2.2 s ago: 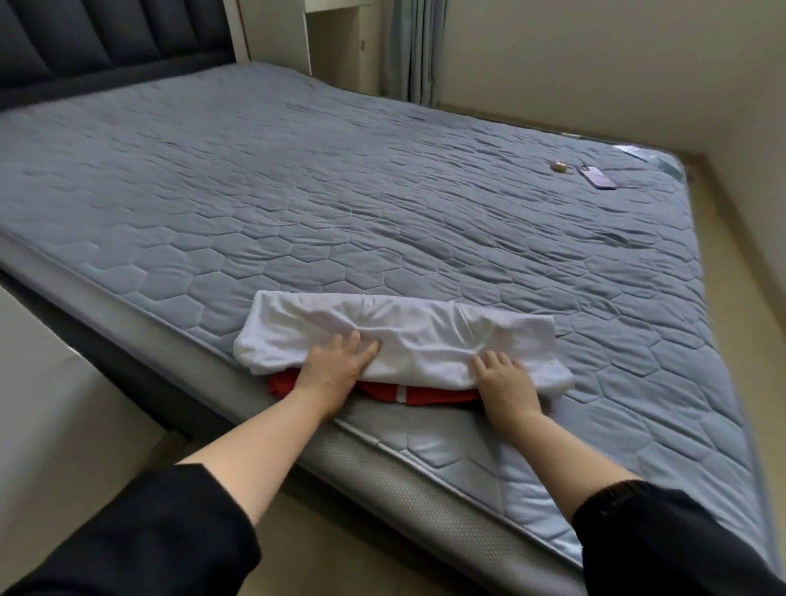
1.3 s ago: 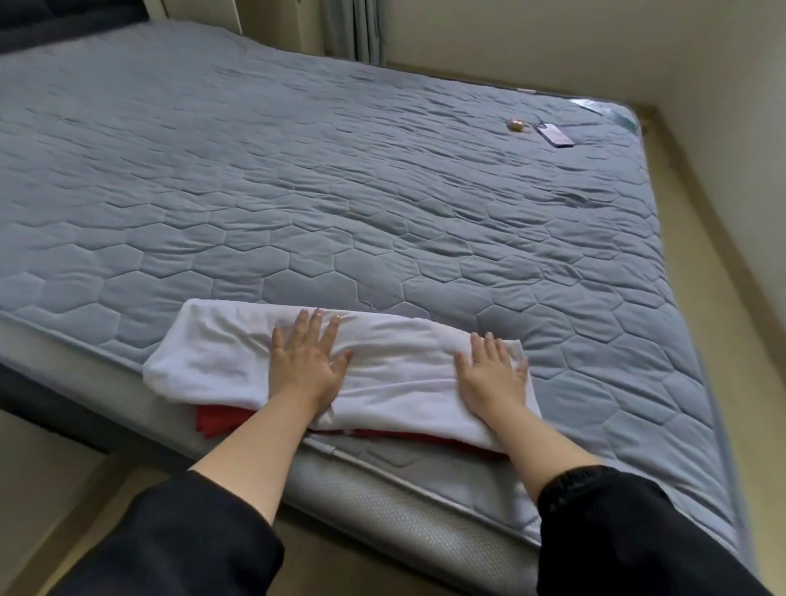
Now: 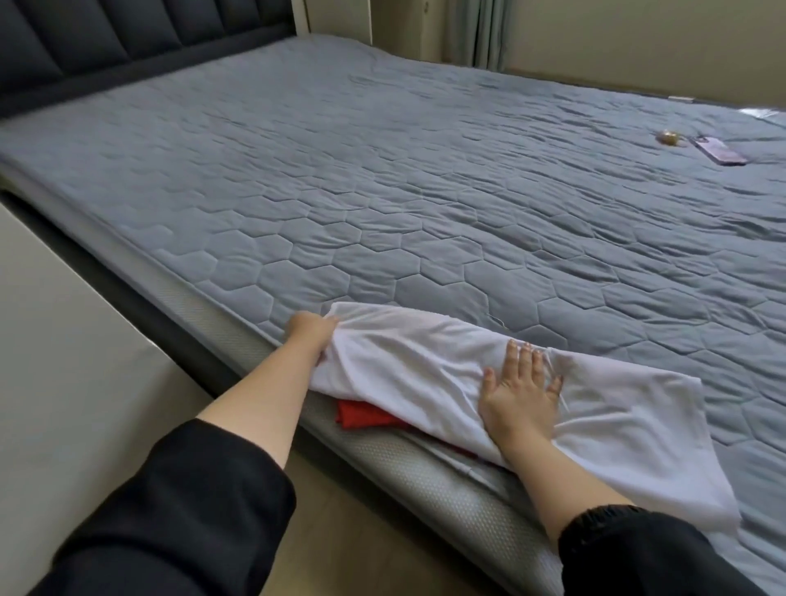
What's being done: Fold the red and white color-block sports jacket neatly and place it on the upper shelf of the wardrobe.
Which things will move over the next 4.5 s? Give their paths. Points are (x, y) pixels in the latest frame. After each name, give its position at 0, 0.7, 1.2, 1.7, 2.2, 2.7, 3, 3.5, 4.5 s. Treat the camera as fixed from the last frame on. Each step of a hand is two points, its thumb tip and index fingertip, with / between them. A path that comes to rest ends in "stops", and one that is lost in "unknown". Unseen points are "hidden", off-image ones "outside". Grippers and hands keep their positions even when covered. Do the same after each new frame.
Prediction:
red and white sports garment: (504, 403) (484, 390) (503, 398) (529, 290) (505, 377) (499, 379) (508, 377) (490, 371) (533, 382)
left hand: (342, 317)/(324, 327) (440, 365)/(449, 316) (399, 323)/(405, 313) (416, 290)/(410, 301) (405, 411)/(385, 411) (445, 362)/(434, 326) (383, 346)/(327, 320) (394, 327)/(399, 321) (553, 398)/(537, 348)
right hand: (491, 367)/(518, 341) (499, 364)/(521, 337) (584, 392)/(581, 374) (623, 331)/(614, 307) (582, 465)/(579, 445) (534, 384)/(547, 355) (506, 335)/(519, 314) (476, 330)/(450, 331) (595, 398)/(594, 392)

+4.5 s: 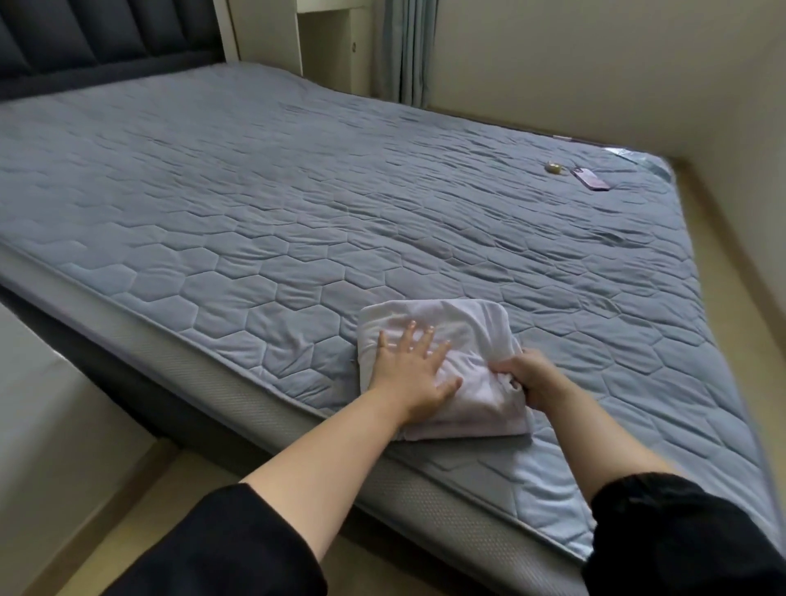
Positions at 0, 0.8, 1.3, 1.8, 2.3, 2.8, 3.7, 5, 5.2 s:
red and white sports garment: (442, 366) (436, 372) (436, 373) (435, 375) (415, 352) outside hidden hidden hidden
left hand: (455, 375)/(444, 336) (455, 405)/(453, 355) (402, 368)/(363, 356) (407, 376)/(382, 374) (367, 343)/(344, 351) unknown
right hand: (492, 375)/(491, 371) (494, 364)/(499, 370) (430, 338)/(436, 321) (460, 335)/(499, 359) (460, 319)/(492, 345) outside unknown

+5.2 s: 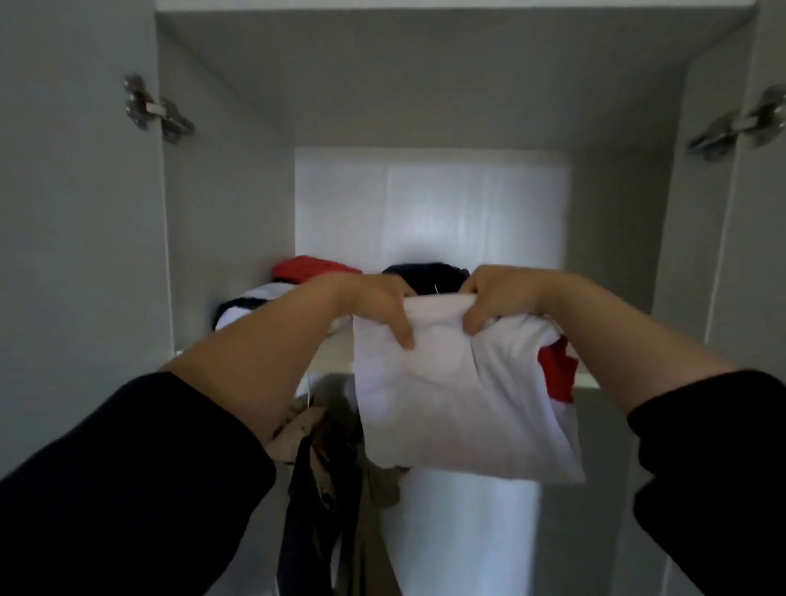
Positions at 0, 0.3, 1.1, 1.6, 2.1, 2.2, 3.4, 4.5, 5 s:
red and white sports garment: (464, 387) (436, 237) (417, 323) (403, 319) (393, 312) stops
white wardrobe door with black knob: (755, 270) (755, 270) (755, 270) (755, 270) (755, 270) (755, 270) outside (528, 433) hidden
left hand: (413, 348)/(420, 329) (397, 216)/(397, 198) (398, 291)/(394, 303) (401, 316)/(398, 302) (538, 404)/(528, 372) (617, 460)/(605, 419) outside (426, 490)/(425, 485) outside
right hand: (467, 332)/(460, 326) (452, 203)/(445, 199) (441, 297)/(431, 291) (416, 321)/(421, 304) (633, 380)/(637, 368) (736, 433)/(739, 415) outside (443, 450)/(433, 456) (299, 590)/(291, 564)

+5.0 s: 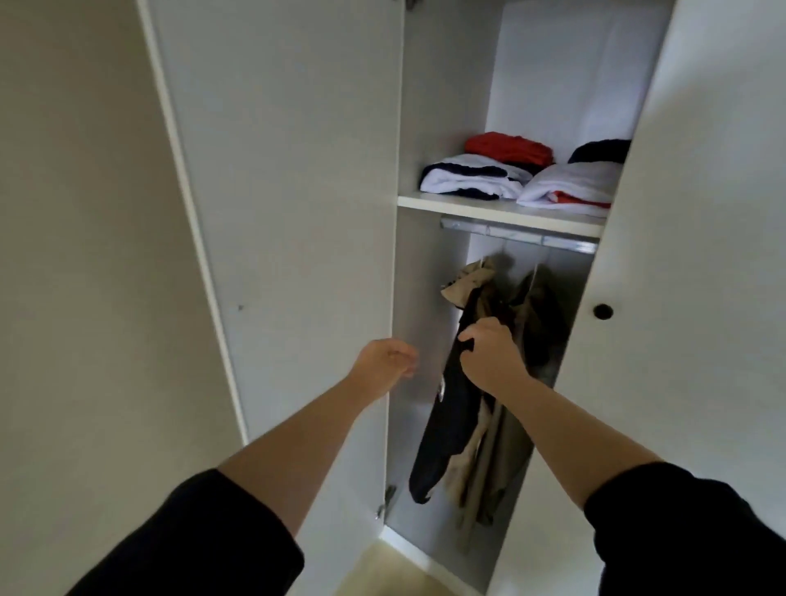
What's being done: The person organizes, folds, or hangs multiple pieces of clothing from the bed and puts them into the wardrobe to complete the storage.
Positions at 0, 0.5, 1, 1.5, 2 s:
white wardrobe door with black knob: (688, 320) (688, 320) (688, 320) (688, 320) (745, 273)
white wardrobe door with black knob: (307, 270) (335, 253) (410, 267) (471, 264) (450, 252)
left hand: (404, 363)/(414, 359) (201, 350)/(208, 313) (318, 333)/(327, 334) (514, 333)/(495, 340) (562, 296)/(544, 304)
right hand: (467, 351)/(462, 339) (288, 332)/(284, 313) (343, 298)/(330, 295) (550, 311)/(528, 314) (593, 309)/(589, 312)

